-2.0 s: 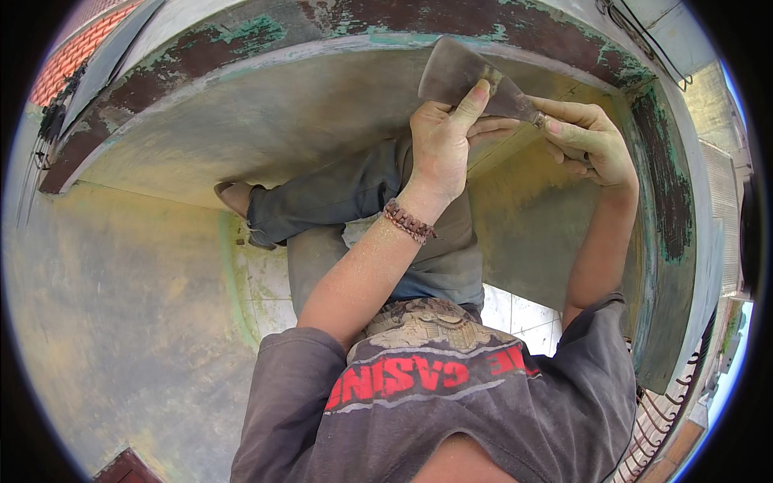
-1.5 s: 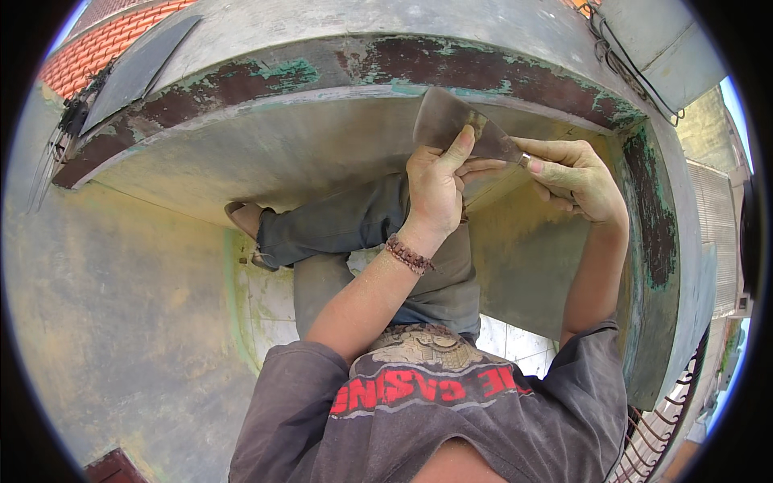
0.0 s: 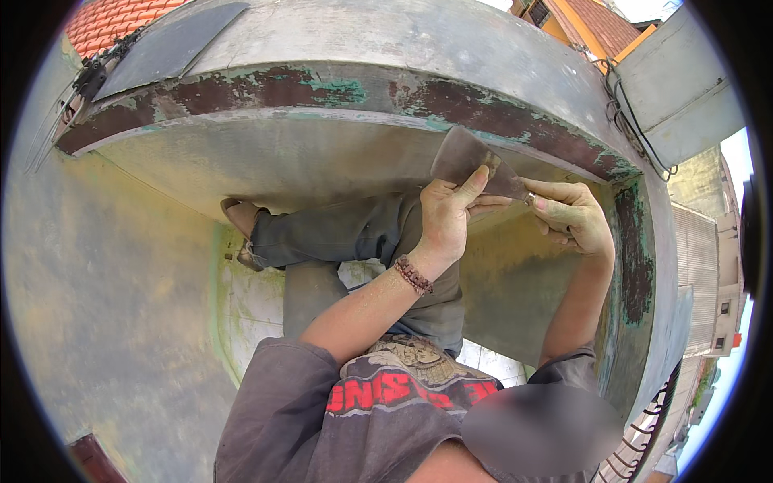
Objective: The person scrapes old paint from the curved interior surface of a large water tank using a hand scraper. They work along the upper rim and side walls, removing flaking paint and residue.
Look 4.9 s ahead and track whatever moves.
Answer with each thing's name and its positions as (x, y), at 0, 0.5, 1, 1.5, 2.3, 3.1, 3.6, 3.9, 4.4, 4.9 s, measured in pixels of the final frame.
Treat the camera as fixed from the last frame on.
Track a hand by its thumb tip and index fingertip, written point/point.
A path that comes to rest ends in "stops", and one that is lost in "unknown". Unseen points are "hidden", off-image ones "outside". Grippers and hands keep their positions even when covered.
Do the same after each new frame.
metal paint scraper: (496, 176) (480, 170) (493, 174) (496, 173) (475, 169) (422, 218) (455, 189) (457, 185) (461, 189) (465, 191)
left hand: (479, 170)/(494, 178) (468, 161)/(483, 169) (481, 166)/(492, 173) (482, 166)/(493, 168) (460, 162)/(475, 163) (411, 200)/(421, 199) (451, 178)/(454, 186) (457, 175)/(457, 184) (463, 176)/(464, 187) (463, 176)/(465, 187)
right hand: (538, 197)/(523, 184) (525, 198)/(512, 181) (536, 205)/(523, 187) (535, 198)/(522, 182) (522, 197)/(508, 182) (428, 263)/(415, 238) (440, 231)/(430, 204) (440, 228)/(437, 193) (448, 230)/(439, 200) (453, 235)/(444, 203)

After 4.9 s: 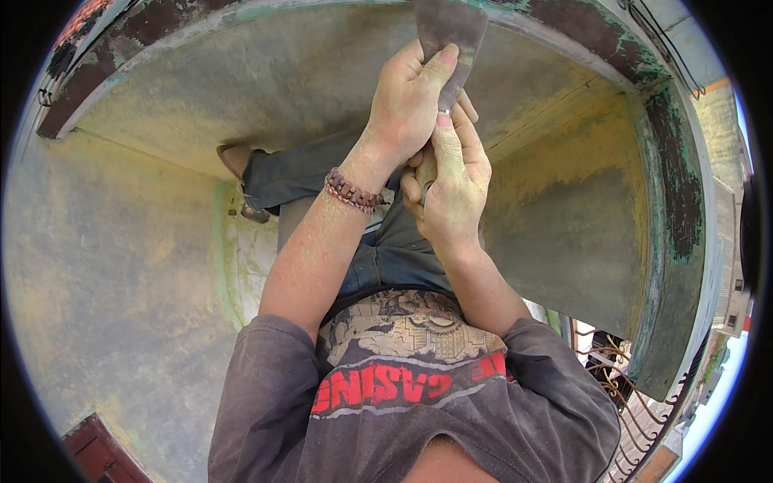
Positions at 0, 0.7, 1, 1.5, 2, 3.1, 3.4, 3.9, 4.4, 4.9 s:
metal paint scraper: (458, 66) (482, 71) (482, 70) (485, 68) (491, 68) (498, 67) (491, 96) (483, 76) (458, 64) (456, 59)
left hand: (452, 47)/(460, 68) (479, 56)/(484, 73) (476, 55)/(480, 70) (482, 55)/(482, 76) (487, 56)/(488, 73) (493, 52)/(491, 72) (485, 82)/(477, 104) (478, 59)/(479, 81) (456, 46)/(456, 68) (448, 44)/(453, 64)
right hand: (449, 119)/(434, 86) (477, 120)/(459, 93) (472, 118)/(460, 88) (475, 118)/(460, 92) (480, 117)/(464, 90) (489, 112)/(469, 86) (483, 142)/(468, 116) (476, 127)/(457, 100) (447, 117)/(431, 85) (441, 107)/(434, 77)

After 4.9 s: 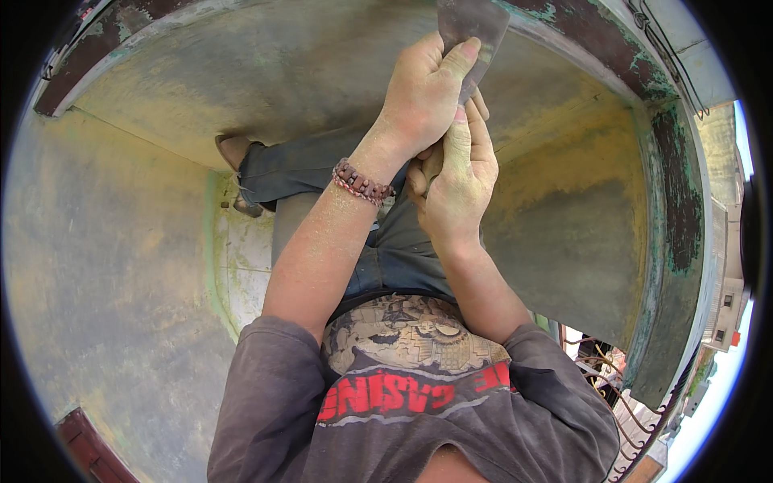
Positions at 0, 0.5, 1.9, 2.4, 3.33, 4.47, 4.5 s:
metal paint scraper: (477, 62) (467, 58) (463, 102) (457, 151) (603, 119) (496, 138) (524, 140)
left hand: (471, 46)/(472, 67) (460, 42)/(461, 66) (461, 87)/(455, 108) (475, 33)/outside (241, 124)/(243, 114) (197, 108)/(195, 127) (195, 57)/(190, 81)
right hand: (461, 108)/(452, 78) (452, 106)/(435, 77) (450, 145)/(436, 117) (448, 185)/(442, 170) (585, 131)/(569, 127) (485, 183)/(466, 159) (516, 181)/(499, 155)

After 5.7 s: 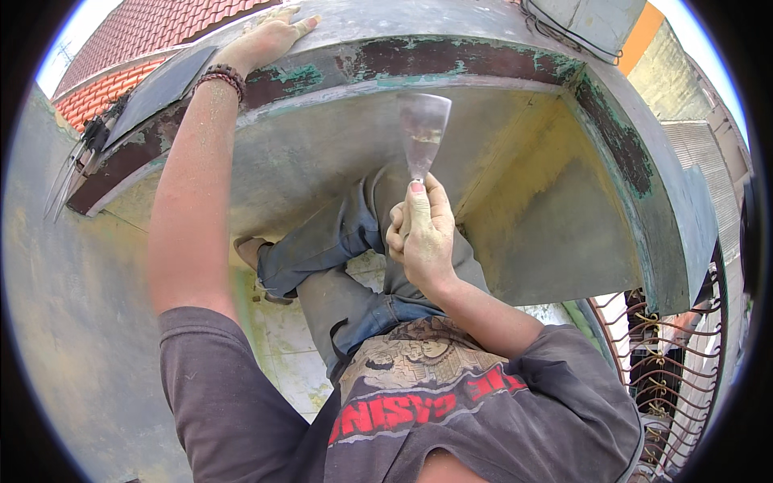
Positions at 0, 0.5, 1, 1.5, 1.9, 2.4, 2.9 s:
metal paint scraper: (422, 144) (270, 190) (433, 129) (429, 114) (425, 111) (431, 110) (450, 107)
left hand: (309, 24)/(291, 8) (306, 21)/(290, 10) (322, 25)/(307, 20) (306, 24)/(293, 20) stops
right hand: (418, 181)/(406, 170) (275, 220)/(273, 216) (466, 149)/(458, 141) (470, 122)/(461, 113) (464, 118)/(461, 111) (468, 118)/(464, 112) (486, 117)/(483, 106)

